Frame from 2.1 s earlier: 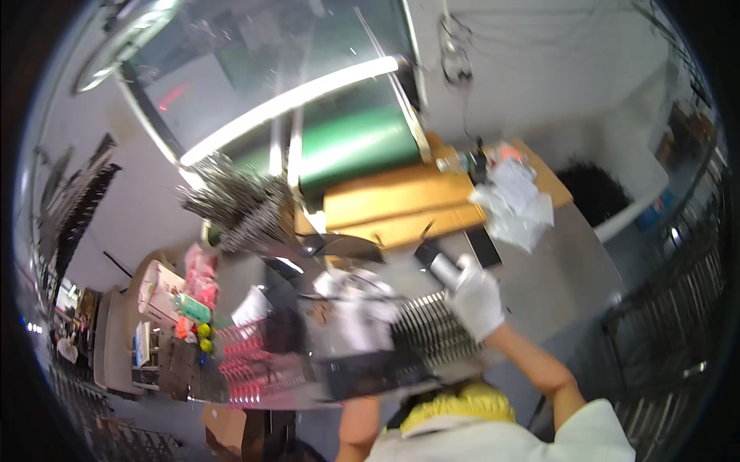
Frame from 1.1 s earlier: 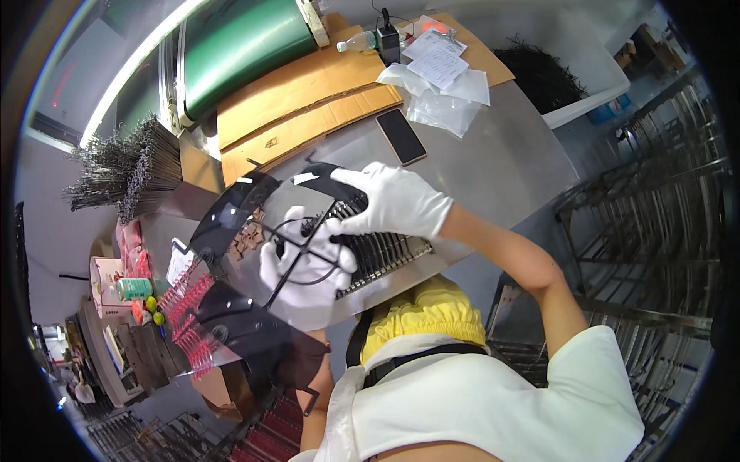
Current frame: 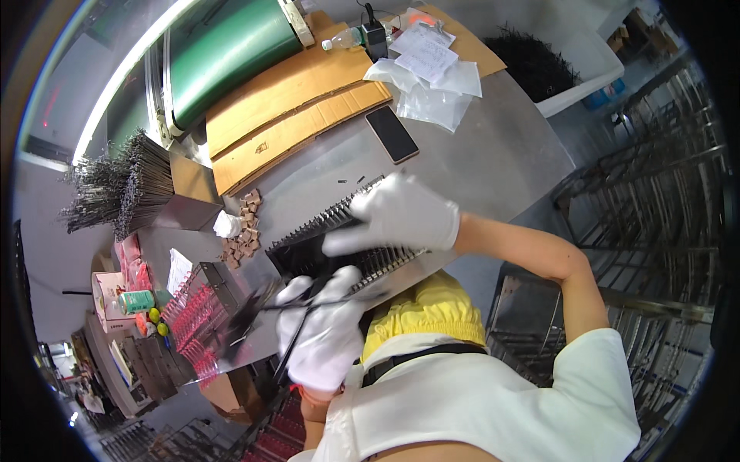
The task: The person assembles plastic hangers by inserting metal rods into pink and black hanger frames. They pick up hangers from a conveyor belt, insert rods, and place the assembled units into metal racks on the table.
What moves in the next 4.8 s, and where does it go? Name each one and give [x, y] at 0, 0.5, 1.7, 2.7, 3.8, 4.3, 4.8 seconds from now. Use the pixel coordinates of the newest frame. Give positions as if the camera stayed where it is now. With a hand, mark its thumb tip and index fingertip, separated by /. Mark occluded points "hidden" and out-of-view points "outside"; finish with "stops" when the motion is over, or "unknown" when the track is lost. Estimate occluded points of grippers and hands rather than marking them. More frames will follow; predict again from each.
black wire fixture with dark curved visors: [306, 306] [238, 312] hidden hidden hidden hidden hidden
metal rack of black curved pieces: [330, 248] [330, 248] [349, 245] [349, 251] [349, 242] [346, 216] [349, 210]
thin metal rod: hidden hidden hidden hidden [296, 333] [263, 340] [266, 341]
left hand: [282, 281]/[322, 271] [184, 300]/[169, 278] [128, 166]/[102, 159] [128, 202]/[129, 204] [245, 350]/[251, 344] [212, 381]/[213, 371] [217, 375]/[218, 365]
right hand: [367, 230]/[339, 217] [404, 227]/[407, 205] [412, 219]/[408, 202] [398, 215]/[410, 186] [430, 238]/[422, 213] [425, 209]/[419, 201] [425, 203]/[423, 202]

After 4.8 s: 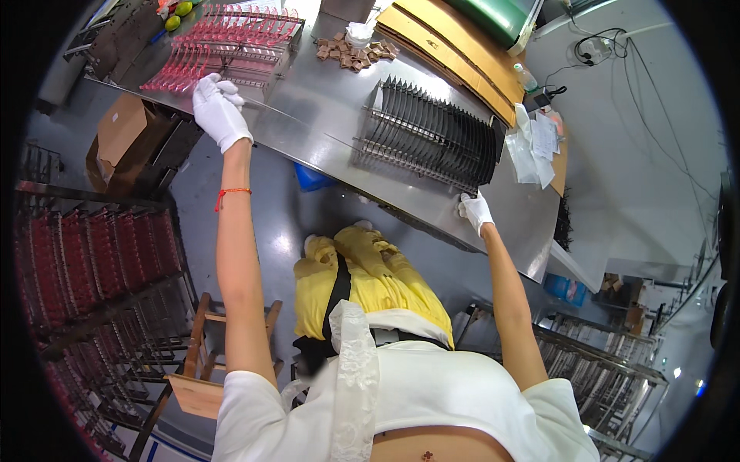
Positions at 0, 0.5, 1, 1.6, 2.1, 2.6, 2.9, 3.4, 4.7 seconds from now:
metal rack of black curved pieces: [430, 136] [429, 135] [430, 135] [427, 137] [428, 140] [425, 141] [430, 139] [432, 143] [451, 176]
thin metal rod: [289, 117] [297, 125] [310, 142] [344, 146] [357, 150] [403, 168] [415, 169] hidden hidden
left hand: [203, 80]/[217, 76] [199, 98]/[209, 92] [235, 119]/[244, 118] [275, 124]/[286, 122] [284, 121]/[295, 121] [333, 138]/[340, 144] [356, 150]/[353, 143] [358, 157]/[348, 159] [364, 32]/[370, 38]
right hand: [461, 193]/[461, 191] [461, 193]/[461, 192] [462, 193]/[459, 191] [461, 193]/[462, 186] [460, 194]/[461, 181] [460, 192]/[460, 187] [458, 192]/[462, 182] [461, 190]/[469, 189] [535, 171]/[535, 167]

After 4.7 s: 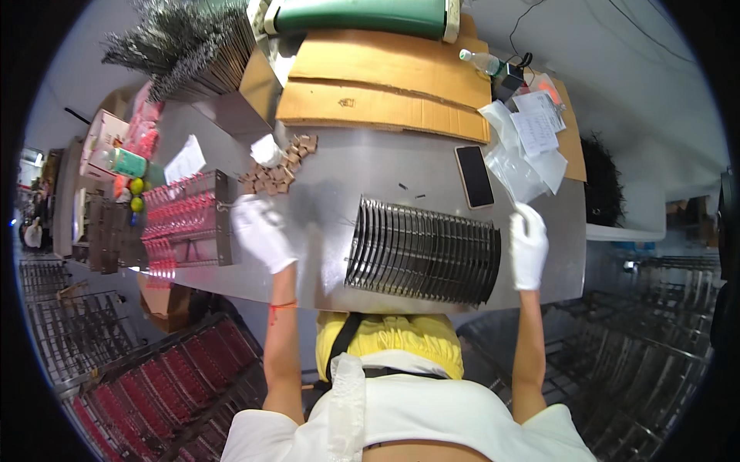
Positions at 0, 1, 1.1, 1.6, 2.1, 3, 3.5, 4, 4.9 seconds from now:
metal rack of black curved pieces: [423, 253] [423, 253] [423, 253] [423, 253] [423, 253] [428, 252] [416, 254] [395, 242] [399, 250]
thin metal rod: hidden [350, 191] [347, 191] [351, 194] [363, 197] [414, 205] hidden hidden hidden
left hand: [240, 201]/[250, 199] [305, 165]/[316, 167] [296, 171]/[305, 170] [298, 175]/[307, 175] [333, 182]/[335, 190] [363, 187]/[363, 201] [354, 205]/[351, 195] [334, 190]/[343, 193] [313, 261]/[317, 258]
right hand: [517, 218]/[517, 209] [383, 222]/[367, 201] [382, 222]/[366, 201] unknown

